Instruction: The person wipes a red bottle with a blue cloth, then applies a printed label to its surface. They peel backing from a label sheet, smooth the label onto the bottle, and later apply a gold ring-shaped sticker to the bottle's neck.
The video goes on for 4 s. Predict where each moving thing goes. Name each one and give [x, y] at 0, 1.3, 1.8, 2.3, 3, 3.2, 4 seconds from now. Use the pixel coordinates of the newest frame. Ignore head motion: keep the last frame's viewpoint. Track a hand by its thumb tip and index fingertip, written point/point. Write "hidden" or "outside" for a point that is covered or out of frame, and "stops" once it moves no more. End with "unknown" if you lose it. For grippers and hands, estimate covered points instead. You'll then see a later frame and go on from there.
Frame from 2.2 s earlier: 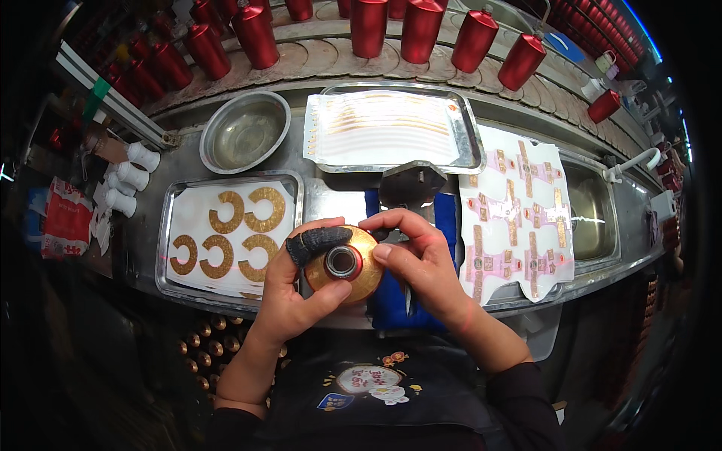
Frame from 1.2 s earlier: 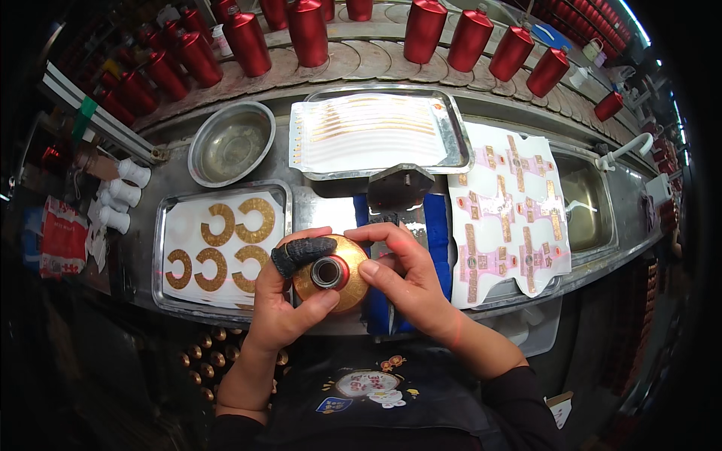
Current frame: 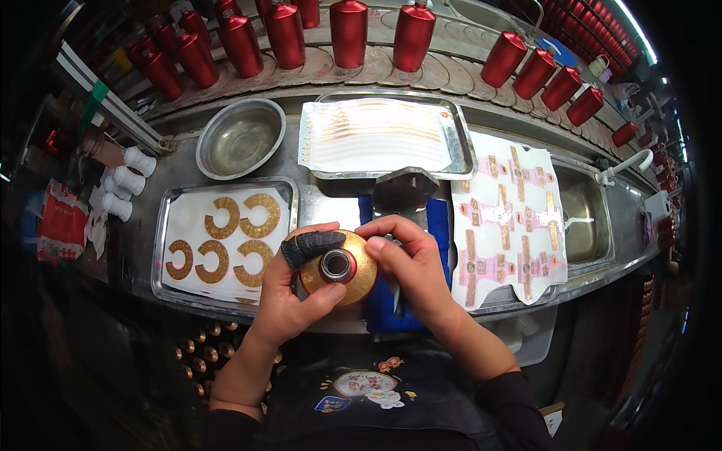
red bottle with gold shoulder: [337, 268] [343, 267] [352, 259] [353, 258] [324, 243] [318, 240] [350, 258]
dark scraper with taped grip: [397, 291] [411, 258] [372, 295] [365, 308] hidden hidden [367, 297]
left hand: [341, 289]/[336, 231] [354, 311]/[342, 233] [367, 290]/[335, 231] [377, 277]/[327, 243] [354, 291]/[315, 216] [325, 254]/[316, 213] [378, 282]/[332, 239]
right hand: [372, 245]/[361, 236] [402, 258]/[407, 242] [376, 316]/[349, 316] [370, 322]/[344, 326] [350, 309]/[348, 303] [339, 326]/[350, 329] [373, 320]/[348, 315]

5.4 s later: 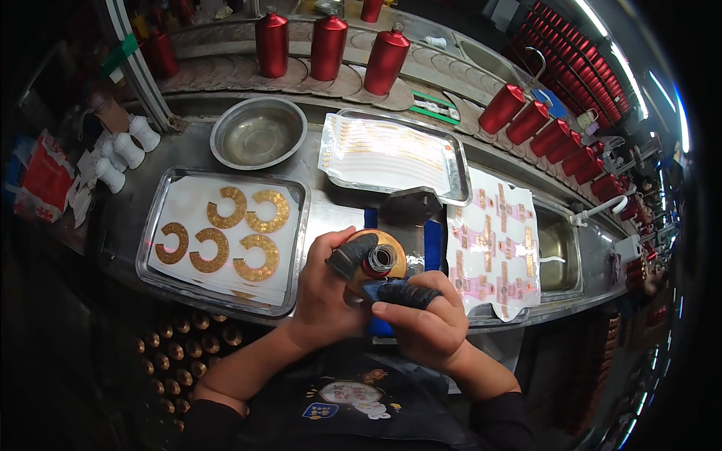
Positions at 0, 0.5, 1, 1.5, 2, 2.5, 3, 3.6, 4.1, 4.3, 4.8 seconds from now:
red bottle with gold shoulder: [375, 265] [367, 268] [364, 268] [363, 269] [365, 270] [360, 273] [364, 265] [367, 265] [371, 270] [370, 274] [366, 278]
dark scraper with taped grip: [397, 293] [370, 323] [409, 306] [428, 238] [420, 254] [418, 272] [401, 284] [382, 308] [414, 290] [419, 242] [375, 209]
left hand: [381, 298]/[368, 239] [386, 294]/[357, 248] [385, 293]/[357, 244] [372, 317]/[360, 238] [379, 304]/[369, 242] [377, 310]/[359, 244] [370, 305]/[359, 235] [382, 291]/[351, 241] [388, 298]/[356, 244] [381, 307]/[360, 240] [362, 324]/[371, 244]
right hand: [392, 312]/[377, 304] [368, 340]/[351, 335] [388, 322]/[393, 312] [417, 232]/[423, 221] [407, 254]/[415, 241] [402, 272]/[409, 257] [398, 313]/[387, 312] [383, 319]/[367, 313] [397, 301]/[403, 285] [403, 241]/[412, 228] [363, 216]/[362, 204]

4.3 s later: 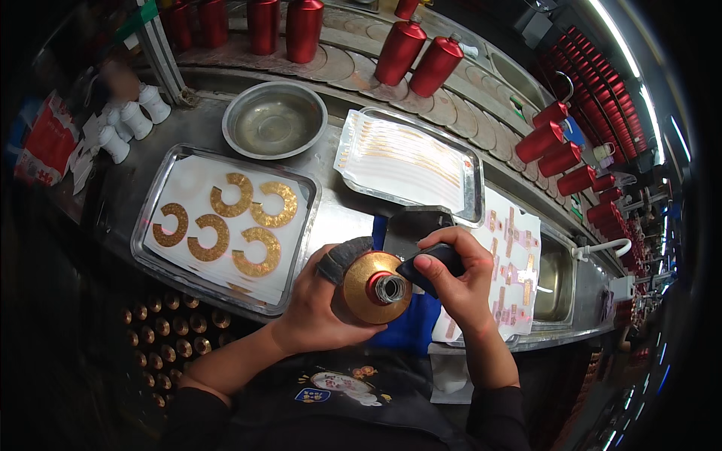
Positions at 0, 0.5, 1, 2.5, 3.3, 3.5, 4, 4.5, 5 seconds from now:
red bottle with gold shoulder: [373, 290] [369, 293] [372, 292] [383, 273] [383, 279] [382, 276] [373, 285] [412, 294] [411, 290]
dark scraper with taped grip: [430, 265] [389, 223] [426, 263] [447, 315] [394, 338] [425, 295] [401, 242] [430, 287] [448, 315]
left hand: [379, 324]/[369, 253] [358, 339]/[378, 257] [365, 332]/[373, 250] [397, 307]/[361, 258] [396, 310]/[371, 254] [393, 309]/[372, 249] [383, 326]/[373, 250] [441, 292]/[403, 234] [439, 286]/[393, 257]
right hand: [414, 262]/[424, 249] [377, 230]/[377, 216] [412, 267]/[414, 244] [451, 307]/[451, 304] [381, 349]/[374, 344] [408, 323]/[418, 294] [416, 248]/[396, 239] [396, 367]/[438, 304] [402, 348]/[443, 297]

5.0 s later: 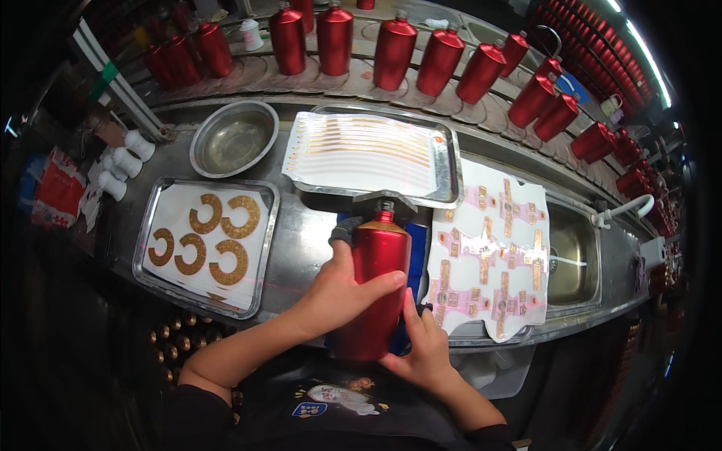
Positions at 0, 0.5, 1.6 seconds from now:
dark scraper with taped grip: [424, 310] [439, 303] [486, 242]
left hand: [398, 277]/[353, 250] [311, 151]/[278, 144] [430, 160]/[421, 152]
right hand: [377, 349]/[411, 289] [416, 328]/[438, 272] [451, 199]/[441, 193]

